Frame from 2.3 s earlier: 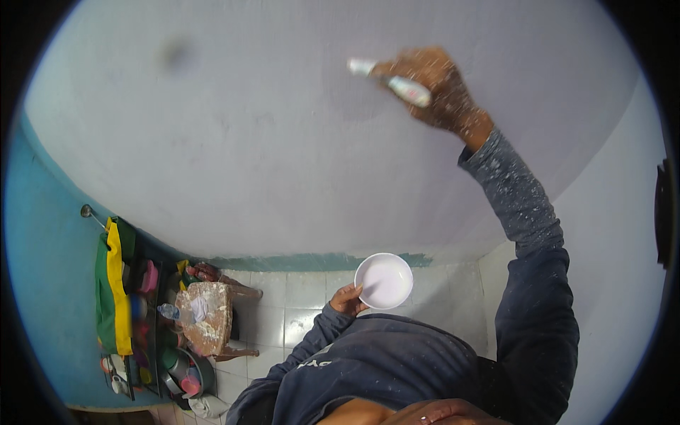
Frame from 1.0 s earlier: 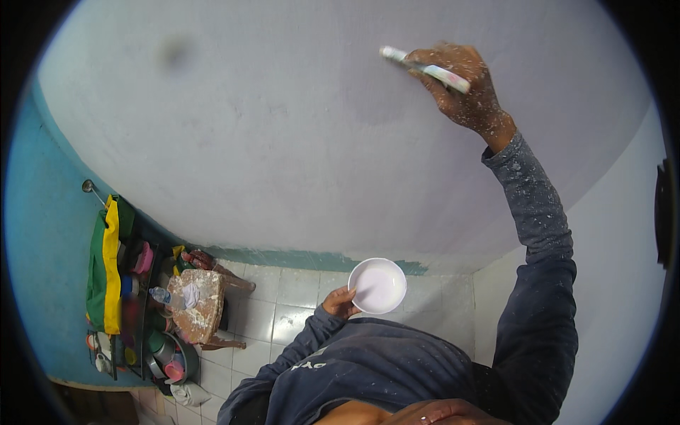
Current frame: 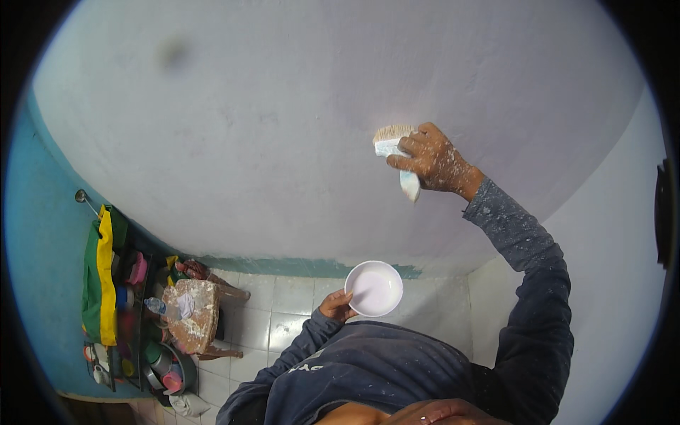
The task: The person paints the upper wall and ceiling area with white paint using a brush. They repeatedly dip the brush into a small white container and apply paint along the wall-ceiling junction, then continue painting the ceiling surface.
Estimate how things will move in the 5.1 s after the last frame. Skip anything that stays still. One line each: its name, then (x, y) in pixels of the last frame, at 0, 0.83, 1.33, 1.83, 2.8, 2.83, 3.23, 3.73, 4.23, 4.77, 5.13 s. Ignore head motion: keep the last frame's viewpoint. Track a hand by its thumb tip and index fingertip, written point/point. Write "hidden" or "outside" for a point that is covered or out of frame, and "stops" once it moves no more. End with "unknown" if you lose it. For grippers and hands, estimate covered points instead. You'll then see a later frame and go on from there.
white-handled paintbrush: (402, 156) (440, 84) (425, 136) (420, 153) (454, 100) (447, 106) (434, 97) (416, 151) (410, 138) (417, 107) (431, 63)
right hand: (403, 162)/(393, 156) (438, 96)/(434, 83) (431, 142)/(420, 136) (419, 162)/(412, 153) (447, 114)/(441, 105) (445, 117)/(439, 109) (434, 104)/(424, 96) (418, 162)/(404, 152) (412, 148)/(401, 137) (418, 118)/(405, 110) (431, 71)/(414, 62)

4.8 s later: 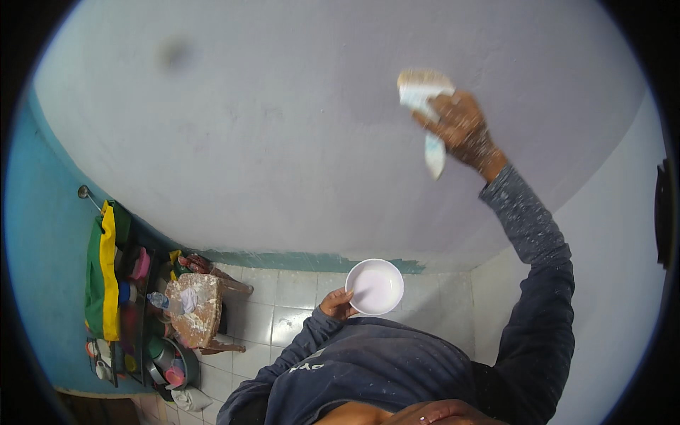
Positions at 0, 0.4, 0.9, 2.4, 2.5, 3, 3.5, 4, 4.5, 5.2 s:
white-handled paintbrush: (428, 113) (445, 71) (423, 148) (437, 23) (448, 8) (402, 59) (379, 154) (378, 122) (387, 74) (374, 103)
small white paint bowl: (374, 287) (376, 287) (373, 284) (372, 286) (373, 287) (371, 288) (369, 289) (370, 296) stops
left hand: (350, 290)/(361, 286) (352, 291)/(363, 286) (350, 288)/(362, 284) (349, 290)/(361, 285) (349, 291)/(360, 286) (347, 292)/(359, 285) (346, 294)/(357, 288) (347, 300)/(358, 295) (345, 302)/(356, 295) (343, 304)/(355, 297)
right hand: (429, 123)/(416, 115) (444, 78)/(428, 69) (429, 151)/(418, 145) (437, 34)/(422, 24) (444, 9)/(447, 6) (402, 70)/(395, 53) (382, 159)/(369, 151) (378, 130)/(364, 124) (391, 86)/(376, 74) (372, 117)/(360, 107)

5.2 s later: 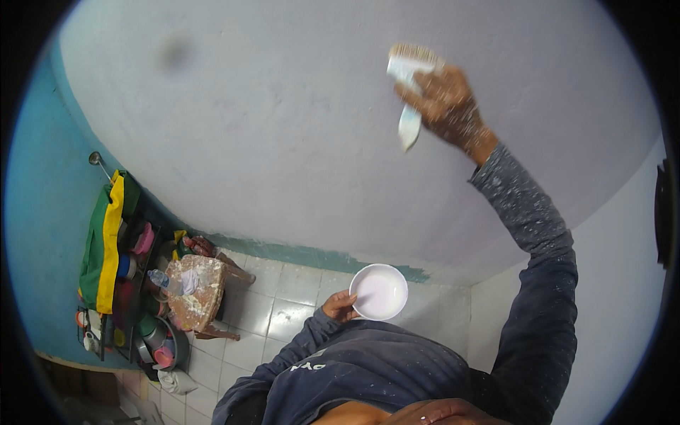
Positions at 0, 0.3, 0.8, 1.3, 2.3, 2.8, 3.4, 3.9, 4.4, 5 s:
white-handled paintbrush: (412, 87) (393, 141) (393, 155) (431, 41) (411, 126) (420, 157) (443, 148) (494, 72) (512, 52) (492, 114)
small white paint bowl: (378, 292) (374, 292) (373, 293) (374, 295) (374, 298) (373, 301) (379, 303) (387, 305) (392, 299) (396, 296)
left hand: (355, 294)/(366, 289) (350, 294)/(362, 289) (348, 295)/(360, 290) (348, 296)/(361, 292) (350, 298)/(363, 296) (348, 301)/(359, 298) (353, 303)/(367, 300) (361, 305)/(375, 302) (367, 300)/(380, 297) (368, 299)/(382, 295)
right hand: (409, 101)/(400, 89) (398, 149)/(390, 143) (393, 162)/(383, 157) (435, 49)/(427, 39) (416, 128)/(405, 121) (419, 165)/(408, 157) (442, 152)/(435, 146) (494, 81)/(486, 72) (503, 66)/(496, 50) (491, 119)/(482, 116)

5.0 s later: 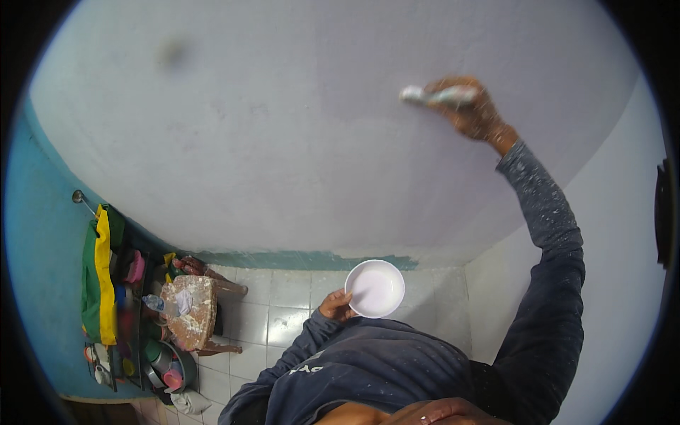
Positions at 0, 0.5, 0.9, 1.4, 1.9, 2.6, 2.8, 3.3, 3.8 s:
white-handled paintbrush: (436, 96) (429, 143) (490, 18) (449, 29) (399, 116) (392, 110) (425, 44) (381, 97) (361, 167)
right hand: (435, 100)/(425, 100) (433, 146)/(419, 139) (476, 21)/(480, 15) (439, 49)/(430, 31) (404, 116)/(392, 115) (397, 109)/(383, 108) (419, 50)/(408, 39) (382, 111)/(372, 100) (365, 166)/(358, 164)

